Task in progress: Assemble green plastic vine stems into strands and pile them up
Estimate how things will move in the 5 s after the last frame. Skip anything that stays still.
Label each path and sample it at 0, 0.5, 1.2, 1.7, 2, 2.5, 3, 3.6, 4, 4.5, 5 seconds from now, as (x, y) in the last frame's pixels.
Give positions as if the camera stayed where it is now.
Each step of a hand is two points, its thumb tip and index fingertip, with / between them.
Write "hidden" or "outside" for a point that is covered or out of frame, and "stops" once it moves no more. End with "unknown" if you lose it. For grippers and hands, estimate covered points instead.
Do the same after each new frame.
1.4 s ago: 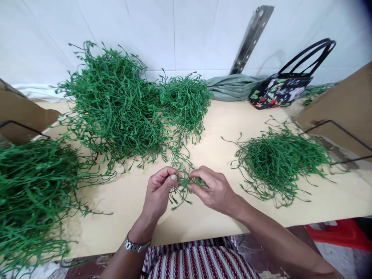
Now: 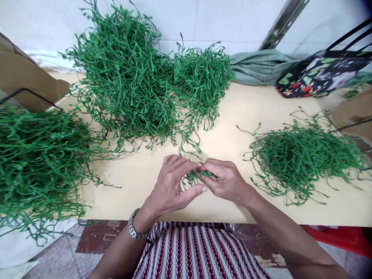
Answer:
small bundle of green plastic stems: (208, 174) (210, 174) (206, 175) (211, 163) (215, 163) (212, 170) (209, 172) (218, 168) (211, 172) (211, 175) (207, 175)
left hand: (199, 181)/(202, 171) (187, 174)/(196, 170) (182, 173)/(182, 167) (182, 171)/(184, 169) (182, 169)/(182, 167) (187, 172)/(188, 169) (185, 170)/(186, 169) (178, 166)/(179, 165) (190, 171)/(197, 162) (187, 171)/(192, 171) (188, 174)/(192, 173)
right hand: (201, 174)/(200, 177) (204, 173)/(200, 177) (199, 174)/(198, 179) (199, 166)/(197, 172) (203, 166)/(199, 169) (202, 171)/(199, 171) (203, 173)/(200, 175) (210, 168)/(207, 169) (204, 172)/(203, 172) (203, 173)/(199, 171) (200, 176)/(196, 171)

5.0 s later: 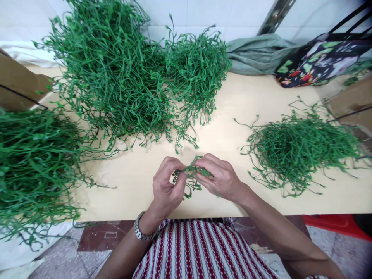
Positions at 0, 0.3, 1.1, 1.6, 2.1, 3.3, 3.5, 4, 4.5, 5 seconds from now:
small tangle of green plastic vine stems: (190, 177) (191, 181) (188, 188) (192, 185) (187, 182) (190, 184) (187, 177) (195, 174) (193, 176) (194, 177)
small bundle of green plastic stems: (203, 172) (203, 175) (207, 178) (209, 168) (212, 169) (214, 169) (218, 166) (214, 169) stops
left hand: (184, 172)/(188, 171) (185, 172)/(188, 171) (192, 185)/(190, 191) (195, 173)/(198, 176) (184, 166)/(187, 166) (181, 165)/(183, 164) (170, 159)/(172, 157) (189, 164)/(189, 157) (184, 163)/(184, 168) (185, 166)/(184, 168)
right hand: (197, 173)/(192, 168) (198, 174)/(193, 171) (201, 183)/(205, 186) (196, 174)/(199, 173) (204, 170)/(202, 171) (206, 172)/(204, 173) (210, 168)/(208, 169) (208, 168)/(206, 171) (207, 168)/(206, 170) (205, 167)/(203, 166)

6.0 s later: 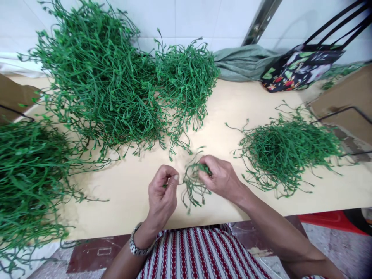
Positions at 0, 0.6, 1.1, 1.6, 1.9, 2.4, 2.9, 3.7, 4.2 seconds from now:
small tangle of green plastic vine stems: (194, 182) (192, 158) (188, 153) (188, 153) (188, 153) (188, 153) (188, 153) (198, 166) (198, 177)
small bundle of green plastic stems: (205, 168) (215, 158) (251, 155) (241, 169) (240, 171) (312, 134) hidden hidden hidden
left hand: (174, 174)/(174, 178) (180, 162)/(180, 163) (218, 173)/(223, 177) (229, 163)/(226, 163) (227, 167)/(229, 167) (204, 166)/(214, 165) (191, 149)/(202, 146) (194, 150)/(197, 156) (203, 165)/(202, 172)
right hand: (207, 164)/(204, 166) (211, 160)/(208, 154) (235, 157)/(236, 161) (219, 176)/(223, 165) (218, 176)/(220, 169) (295, 131)/(296, 129) (278, 148)/(287, 131) (205, 150)/(202, 152) (210, 163)/(205, 165)

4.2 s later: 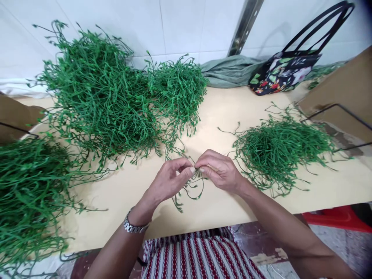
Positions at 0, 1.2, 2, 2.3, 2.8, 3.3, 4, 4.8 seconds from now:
small tangle of green plastic vine stems: (191, 181) (187, 175) (186, 185) (188, 188) (189, 188) (192, 188) (189, 198) (186, 202)
left hand: (194, 170)/(193, 176) (184, 175)/(188, 177) (188, 173)/(187, 177) (189, 175)/(189, 174) (189, 174)/(186, 176) (188, 174)/(186, 177) (187, 179)/(184, 185) (188, 176)/(182, 182)
right hand: (200, 167)/(195, 169) (194, 174)/(192, 173) (194, 178)/(193, 177) (189, 181)/(187, 172) (192, 177)/(190, 173) (192, 177)/(195, 180) (191, 180)/(189, 179) (190, 183)/(189, 185)

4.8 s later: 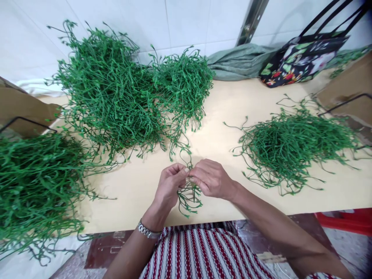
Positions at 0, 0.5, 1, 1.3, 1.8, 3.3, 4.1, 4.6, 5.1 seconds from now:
small tangle of green plastic vine stems: (189, 195) (187, 182) (189, 183) (189, 184) (188, 184) (191, 192) (191, 187) (189, 182) (191, 181)
left hand: (191, 169)/(185, 175) (184, 162)/(181, 167) (187, 170)/(184, 168) (189, 168)/(183, 167) (189, 170)/(184, 170) (193, 175)/(187, 176) (192, 169)/(187, 170) (190, 160)/(182, 160) unknown
right hand: (192, 176)/(192, 179) (202, 169)/(199, 175) (193, 167)/(188, 168) (192, 169)/(191, 170) (189, 172)/(191, 171) (196, 180)/(195, 178) (199, 168)/(198, 170) (242, 132)/(237, 132) (239, 148)/(231, 144)

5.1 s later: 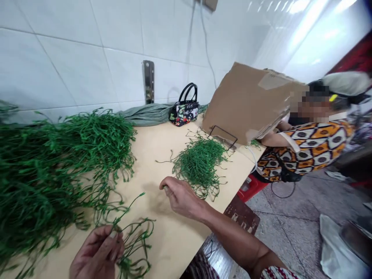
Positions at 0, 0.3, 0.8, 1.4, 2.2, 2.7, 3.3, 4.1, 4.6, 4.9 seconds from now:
right hand: (171, 187)/(163, 187) (143, 227)/(136, 227) (133, 235)/(124, 238) (131, 241)/(127, 242) (131, 230)/(133, 231) (127, 234)/(122, 236) (125, 240)/(126, 245) (129, 237)/(135, 237) (134, 235)/(141, 240) (138, 230)/(139, 239)

